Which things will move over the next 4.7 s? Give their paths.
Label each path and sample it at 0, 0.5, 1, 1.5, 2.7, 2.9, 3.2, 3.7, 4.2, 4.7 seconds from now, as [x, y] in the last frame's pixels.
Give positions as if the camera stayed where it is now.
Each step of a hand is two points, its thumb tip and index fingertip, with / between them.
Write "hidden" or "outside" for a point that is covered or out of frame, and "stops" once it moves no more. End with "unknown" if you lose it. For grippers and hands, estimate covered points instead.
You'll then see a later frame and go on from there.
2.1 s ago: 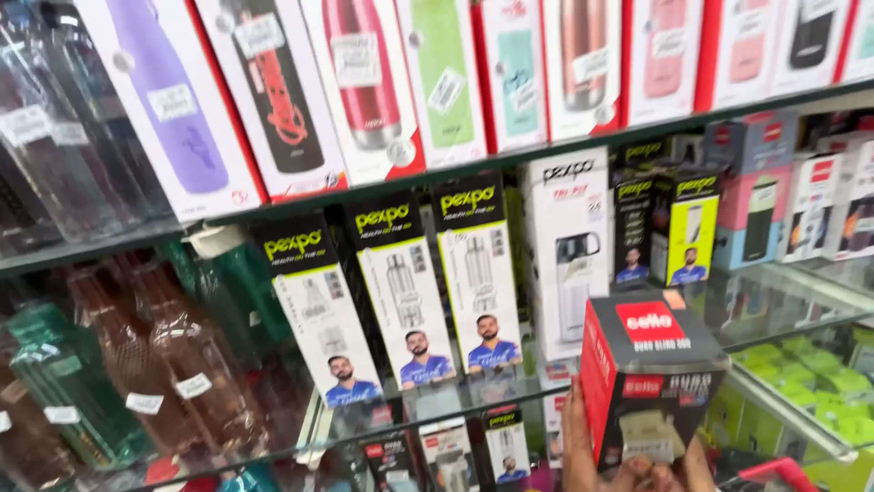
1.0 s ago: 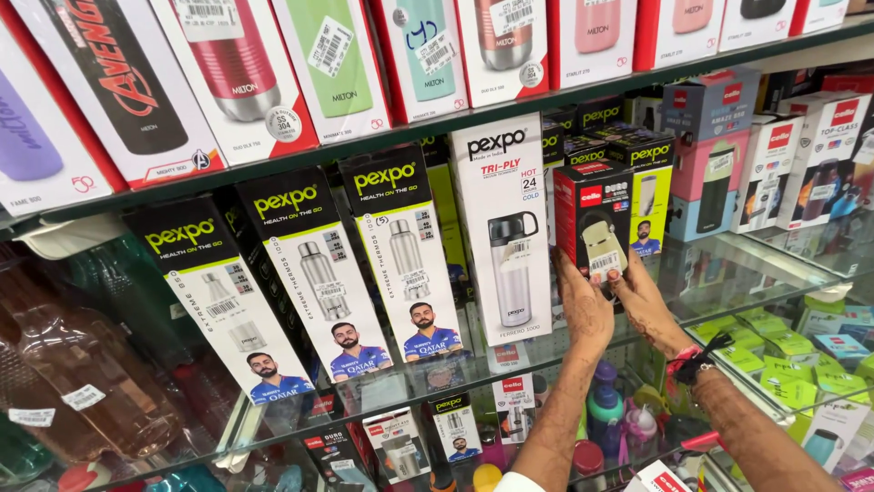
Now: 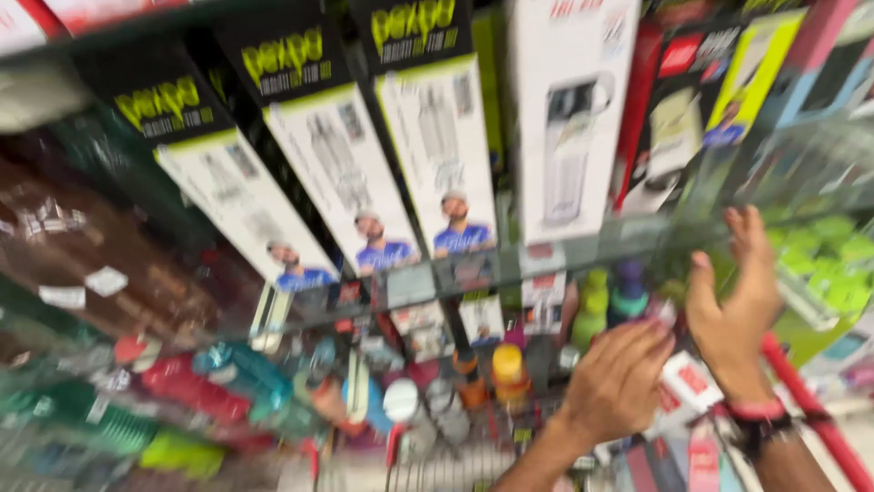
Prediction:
grey cleaning cloth: hidden outside outside outside [479, 459] [492, 444] outside outside outside outside
left hand: [638, 351]/[629, 310] outside outside outside outside/[497, 454] [504, 463]/[491, 422] outside/[499, 491] outside outside/[461, 490] outside
right hand: [693, 260]/[743, 212] outside/[541, 485] outside outside outside/[525, 488] outside/[513, 491] outside/[523, 488] outside/[578, 491] outside/[545, 482] outside

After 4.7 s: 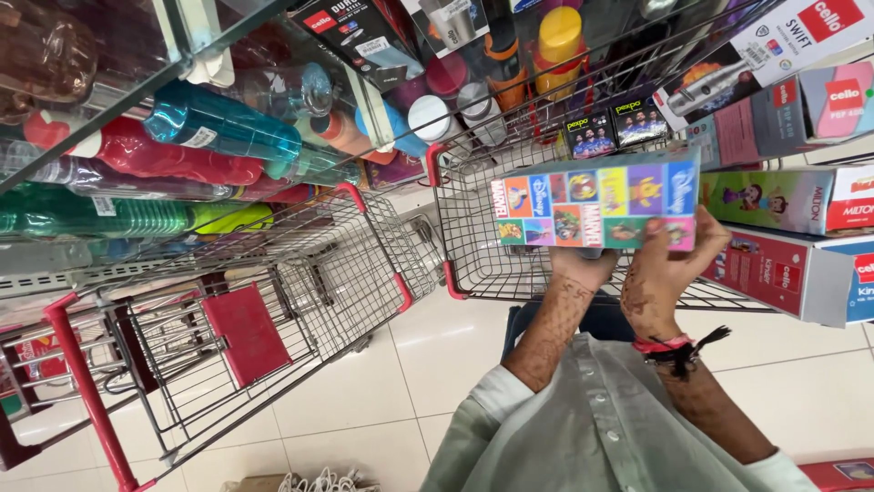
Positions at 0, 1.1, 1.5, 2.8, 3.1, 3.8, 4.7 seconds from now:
light blue Cello Kidz cartoon box: [597, 205] [676, 202] [667, 221] [612, 190] [611, 193] [647, 205] [707, 107]
grey cleaning cloth: [590, 253] [583, 186] [662, 134] hidden [563, 228] [549, 156] [534, 220]
left hand: [560, 208]/[595, 192] [598, 170]/[583, 136] [636, 162]/[645, 112] [590, 200]/[620, 191] [577, 221]/[603, 214] [520, 170]/[535, 160] [676, 190]/[617, 99]
right hand: [661, 224]/[690, 220] [692, 235]/[759, 188] [638, 252]/[673, 196] [624, 233]/[697, 172] [606, 246]/[657, 185] [670, 252]/[728, 185] [680, 139]/[798, 71]

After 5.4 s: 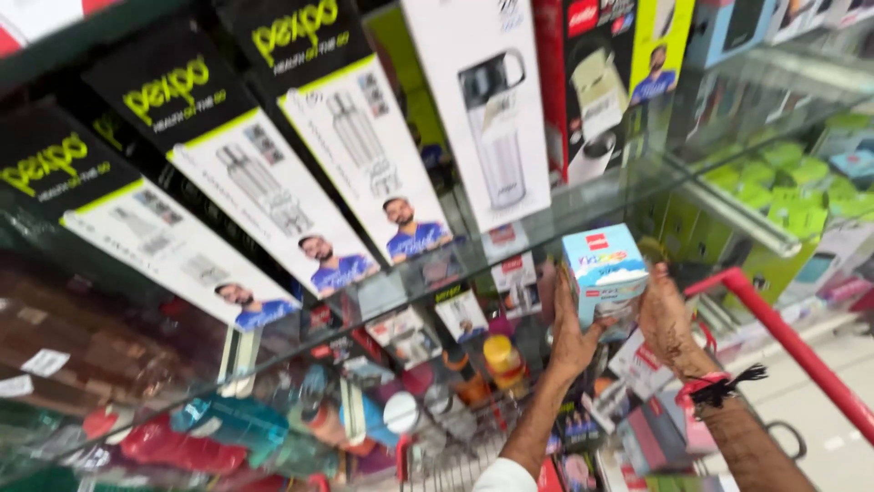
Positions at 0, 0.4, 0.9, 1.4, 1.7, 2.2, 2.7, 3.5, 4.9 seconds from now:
light blue Cello Kidz cartoon box: [605, 273] [586, 265] [568, 260] [590, 316] stops
grey cleaning cloth: outside outside outside outside outside outside outside outside [624, 472]
wire shopping cart with red corners: [587, 437] [587, 437] [587, 437] [587, 437] [587, 437] outside outside outside outside
Pexpo Titanium box with pink bottle picture: [546, 439] [546, 439] [546, 439] [546, 439] [546, 439] [546, 439] [546, 439] [546, 439] [662, 454]
left hand: [614, 326]/[563, 277] [609, 297]/[553, 258] [580, 280]/[536, 254] [580, 387]/[534, 341] outside outside outside outside outside
right hand: [666, 266]/[623, 261] [626, 249]/[604, 248] [610, 240]/[590, 235] [605, 271]/[616, 257] outside outside outside outside [687, 459]/[660, 402]

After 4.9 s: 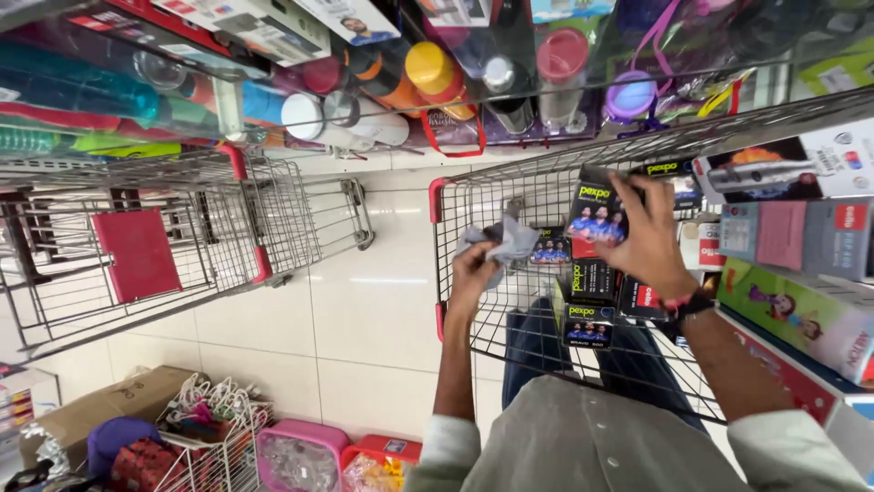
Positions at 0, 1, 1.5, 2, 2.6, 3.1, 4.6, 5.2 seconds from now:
grey cleaning cloth: [503, 243] [552, 310] outside [568, 403] [555, 378] outside [631, 441] [526, 317]
Pexpo Titanium box with pink bottle picture: [601, 212] [597, 343] [596, 320] [649, 363] [724, 329] [708, 324] [611, 256] [665, 305]
left hand: [497, 263]/[501, 247] [558, 257]/[529, 189] [615, 344]/[656, 318] [556, 313]/[583, 302] [565, 311]/[587, 259] [638, 342]/[627, 287] [651, 347]/[674, 304] [486, 223]/[538, 178]
right hand: [597, 242]/[610, 179] [575, 352]/[669, 251] [599, 331]/[692, 245] [615, 365]/[732, 256] [866, 273]/outside [852, 265]/[813, 223] [734, 279]/[677, 264] [797, 305]/[748, 272]

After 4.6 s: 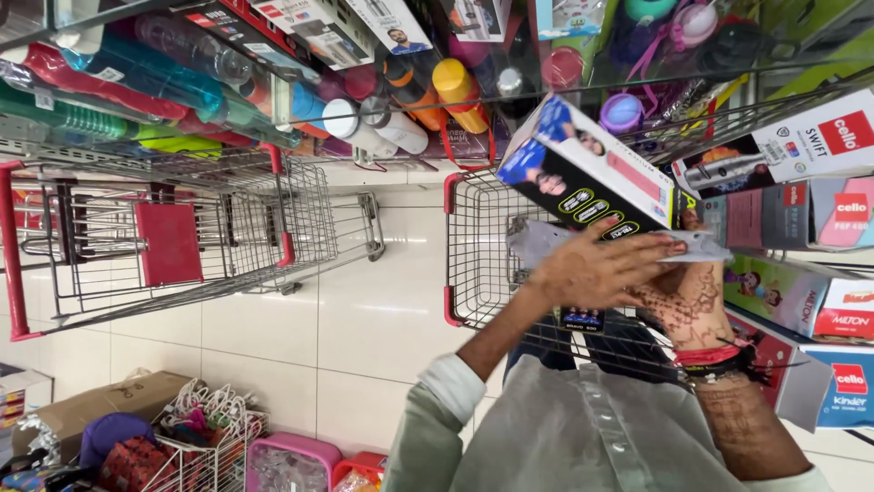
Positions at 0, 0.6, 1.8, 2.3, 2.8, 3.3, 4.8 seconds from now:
grey cleaning cloth: [601, 246] [530, 206] hidden hidden hidden hidden hidden
Pexpo Titanium box with pink bottle picture: [594, 178] [634, 213] [651, 26] outside outside outside outside
left hand: [631, 291]/[650, 254] [498, 164]/[539, 140] [641, 144]/outside unknown
right hand: [694, 218]/[651, 214] [735, 221]/[702, 209] [645, 130]/[693, 42] outside unknown

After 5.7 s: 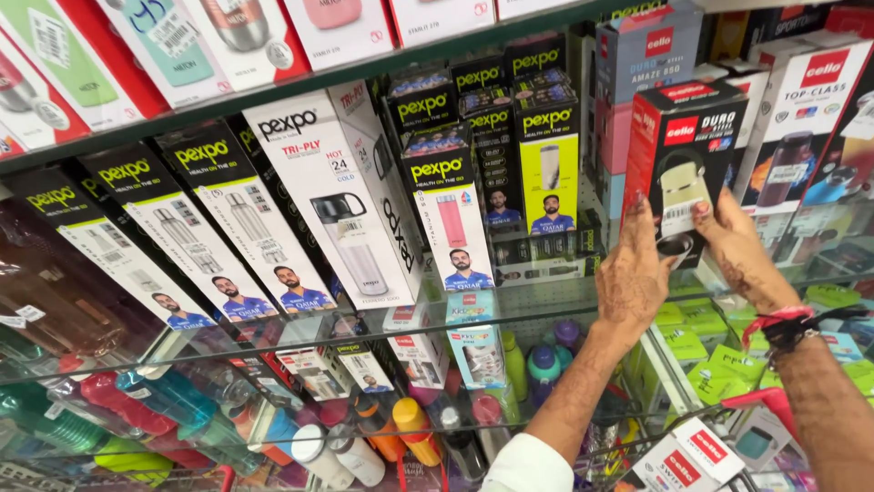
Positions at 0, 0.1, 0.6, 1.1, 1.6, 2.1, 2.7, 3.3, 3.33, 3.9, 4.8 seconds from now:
left hand: [675, 261]/[635, 198] [679, 265]/[636, 201] outside outside outside outside outside outside outside outside outside
right hand: [691, 206]/[688, 178] [694, 208]/[688, 180] outside/[595, 477] outside outside outside outside outside outside outside outside

